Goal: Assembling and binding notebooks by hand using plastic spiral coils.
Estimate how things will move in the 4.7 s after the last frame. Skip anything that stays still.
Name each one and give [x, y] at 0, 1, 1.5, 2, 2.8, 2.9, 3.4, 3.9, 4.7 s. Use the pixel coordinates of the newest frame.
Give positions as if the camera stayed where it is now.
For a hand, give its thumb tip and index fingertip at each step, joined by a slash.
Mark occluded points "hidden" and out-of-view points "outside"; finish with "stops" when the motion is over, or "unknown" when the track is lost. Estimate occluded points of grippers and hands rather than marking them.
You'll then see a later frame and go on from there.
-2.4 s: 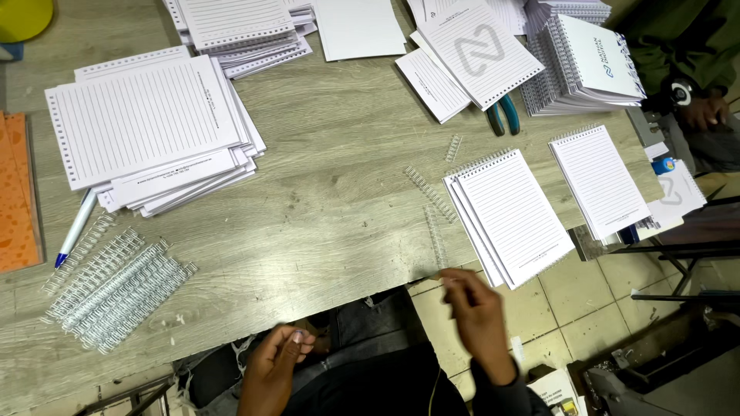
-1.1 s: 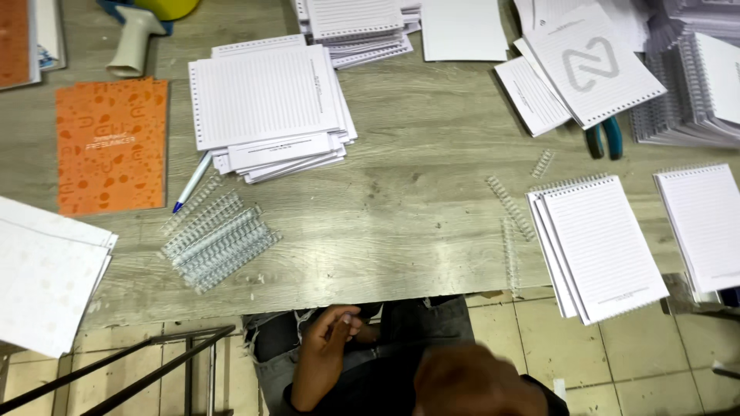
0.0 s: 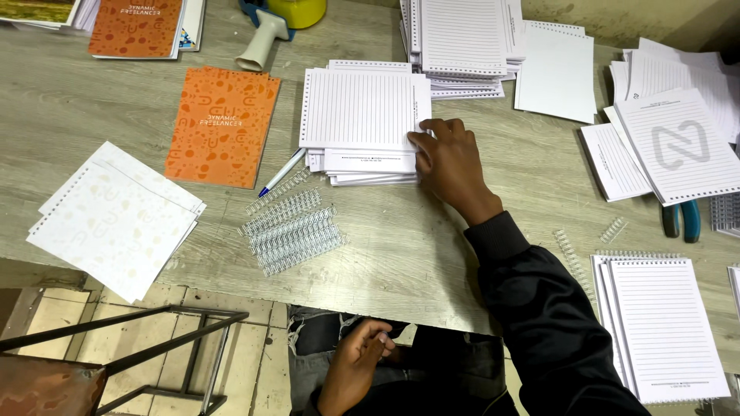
block of lined punched pages: [358, 110] [444, 256] [448, 269] stops
orange patterned front cover with pale inner side: [113, 225] [113, 225] [113, 225] [113, 225] [113, 225] [113, 225] [110, 219] [89, 211] [137, 186]
white back cover sheet: hidden hidden hidden hidden hidden hidden hidden outside [124, 186]
left hand: [383, 333]/[393, 333] [411, 269]/[423, 262] [401, 264]/[414, 254] [409, 261]/[423, 255] [240, 229]/[234, 220] [156, 236]/[115, 243] [118, 277]/[96, 281] [88, 272]/[68, 267] [97, 233]/[102, 225]
right hand: [424, 154]/[411, 138] [456, 275]/[488, 235] [474, 267]/[466, 255] [469, 281]/[458, 270] [467, 292]/[463, 262] stops

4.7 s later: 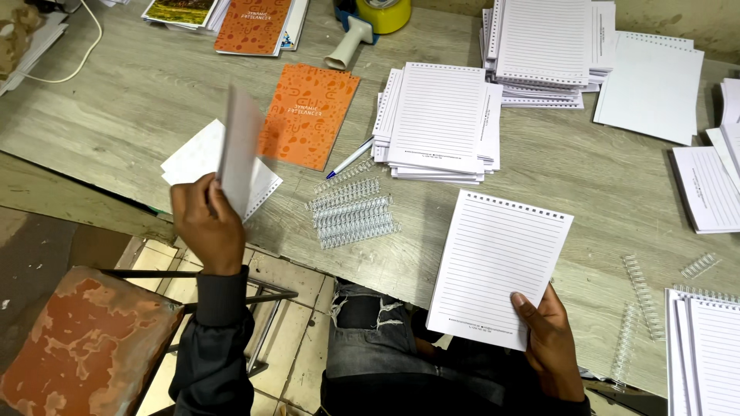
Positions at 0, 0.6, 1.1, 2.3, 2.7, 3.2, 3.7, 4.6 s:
block of lined punched pages: [498, 269] [499, 271] [499, 275] [528, 288] [553, 252] [545, 267] [556, 253] [507, 196]
orange patterned front cover with pale inner side: [239, 150] [295, 185] [304, 183] [467, 290] [486, 286] [481, 287] [493, 277] [513, 212]
white back cover sheet: [229, 150] [250, 138] [239, 169] [239, 169] [239, 169] [217, 164] [391, 220] [482, 279]
left hand: [206, 182]/[210, 177] [234, 185]/[237, 179] [295, 250]/[297, 209] [443, 275]/[433, 243] [310, 213]/[278, 193] [190, 194]/[201, 203] [312, 256]/[318, 257] [448, 264]/[446, 249]
right hand: [515, 296]/[517, 265] [516, 298]/[517, 268] [518, 301]/[517, 270] [523, 305]/[500, 278] [505, 306]/[507, 279] [503, 306]/[502, 279] [509, 296]/[512, 268] [548, 308]/[515, 263]

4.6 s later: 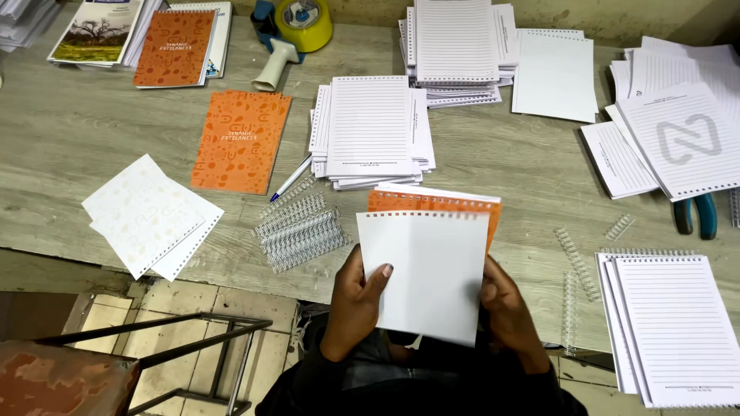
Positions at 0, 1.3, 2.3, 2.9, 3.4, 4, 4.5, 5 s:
block of lined punched pages: [437, 192] [459, 215] [454, 203] [454, 237] [459, 236] [445, 280] [432, 323] [440, 315]
orange patterned front cover with pale inner side: [445, 206] hidden [454, 210] [457, 228] [459, 242] hidden hidden hidden
white back cover sheet: [422, 275] [452, 240] [446, 244] [449, 260] [453, 258] [436, 265] hidden hidden
left hand: [390, 266]/[389, 252] [411, 244]/[417, 247] [404, 253]/[404, 234] [406, 223]/[418, 237] [399, 260]/[403, 237] [398, 252]/[410, 243] [394, 298]/[402, 268] [401, 344]/[416, 339]
right hand: [487, 291]/[457, 253] [471, 262]/[470, 246] [466, 270]/[469, 247] [516, 244]/[490, 244] [472, 275]/[477, 279] [465, 292]/[457, 271] [478, 301]/[457, 294] [479, 309]/[460, 288]

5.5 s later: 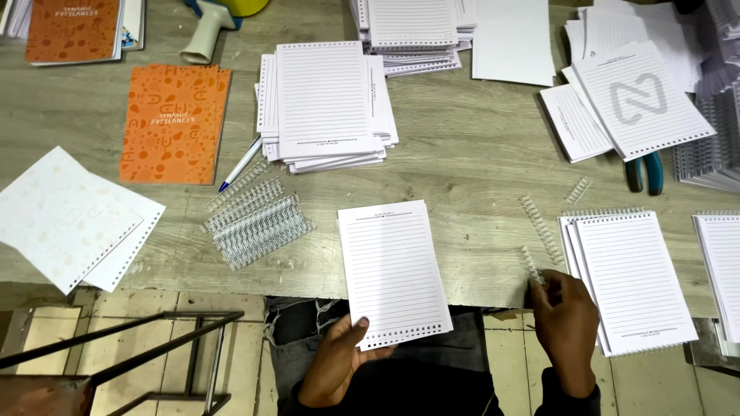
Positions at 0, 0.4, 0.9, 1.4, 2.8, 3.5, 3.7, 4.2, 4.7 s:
block of lined punched pages: [393, 273] [393, 275] [405, 278] [423, 237] [402, 257] [401, 258] [402, 260] stops
spiral binding coil: [532, 270] [488, 321] [535, 234] [535, 234] [535, 234] [529, 228] [482, 301] [409, 338] [414, 336]
left hand: [365, 318]/[381, 309] [362, 320]/[376, 314] [363, 323]/[375, 295] [373, 264]/[379, 239] [366, 292]/[355, 265] [364, 311]/[372, 327] [367, 317]/[377, 333] [374, 326]/[385, 329] [373, 325]/[385, 331]
right hand: [534, 285]/[542, 276] [469, 314]/[475, 306] [443, 295]/[434, 280] [437, 253]/[448, 224] [451, 284]/[459, 261] [527, 238]/[537, 224] [501, 298]/[496, 280] [433, 336]/[455, 324] [434, 331]/[438, 319]

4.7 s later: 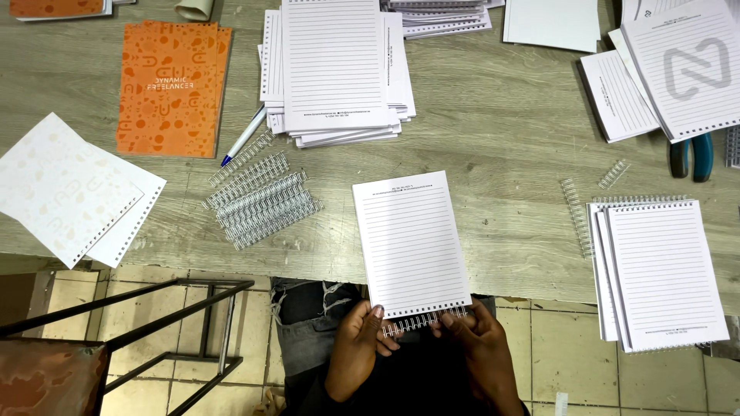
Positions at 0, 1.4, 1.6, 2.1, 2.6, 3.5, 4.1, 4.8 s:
left hand: [380, 307]/[392, 313] [381, 307]/[389, 321] [378, 307]/[393, 317] [396, 317]/[397, 311] [389, 316]/[392, 308] [404, 312]/[401, 331] [391, 322]/[382, 296] [379, 316]/[383, 298]
right hand: [443, 315]/[448, 302] [446, 306]/[445, 305] [447, 306]/[446, 306] [446, 308]/[445, 306] [441, 316]/[441, 309] [427, 317]/[423, 316] [429, 315]/[428, 321] [431, 317]/[429, 319]

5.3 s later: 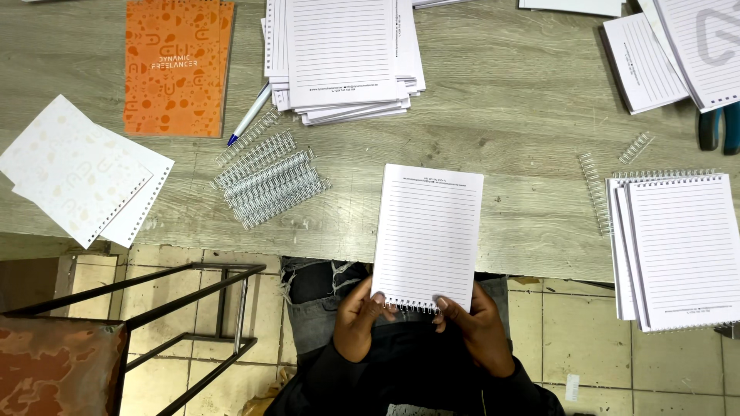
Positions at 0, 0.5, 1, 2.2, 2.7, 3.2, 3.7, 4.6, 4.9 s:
block of lined punched pages: [428, 238] [422, 245] [418, 244] [439, 245] [462, 275] [393, 315] [400, 318] stops
white back cover sheet: hidden hidden hidden hidden [462, 278] [395, 318] [402, 321] stops
spiral binding coil: [416, 309] [414, 317] [412, 318] [459, 316] [503, 232] [436, 281] [444, 287] [443, 296] [448, 298]
left hand: [381, 296]/[389, 270] [372, 300]/[388, 280] [372, 297]/[382, 279] [388, 289]/[407, 273] [422, 216]/[438, 204] [386, 255]/[402, 230] [400, 266]/[415, 247] [404, 263]/[417, 244] [407, 263]/[419, 255]
right hand: [437, 301]/[439, 288] [437, 303]/[436, 291] [449, 287]/[437, 311] [493, 285]/[474, 288] [516, 237]/[489, 197] [418, 263]/[408, 244] [412, 278]/[406, 263] [423, 256]/[414, 279] [424, 279]/[425, 298]

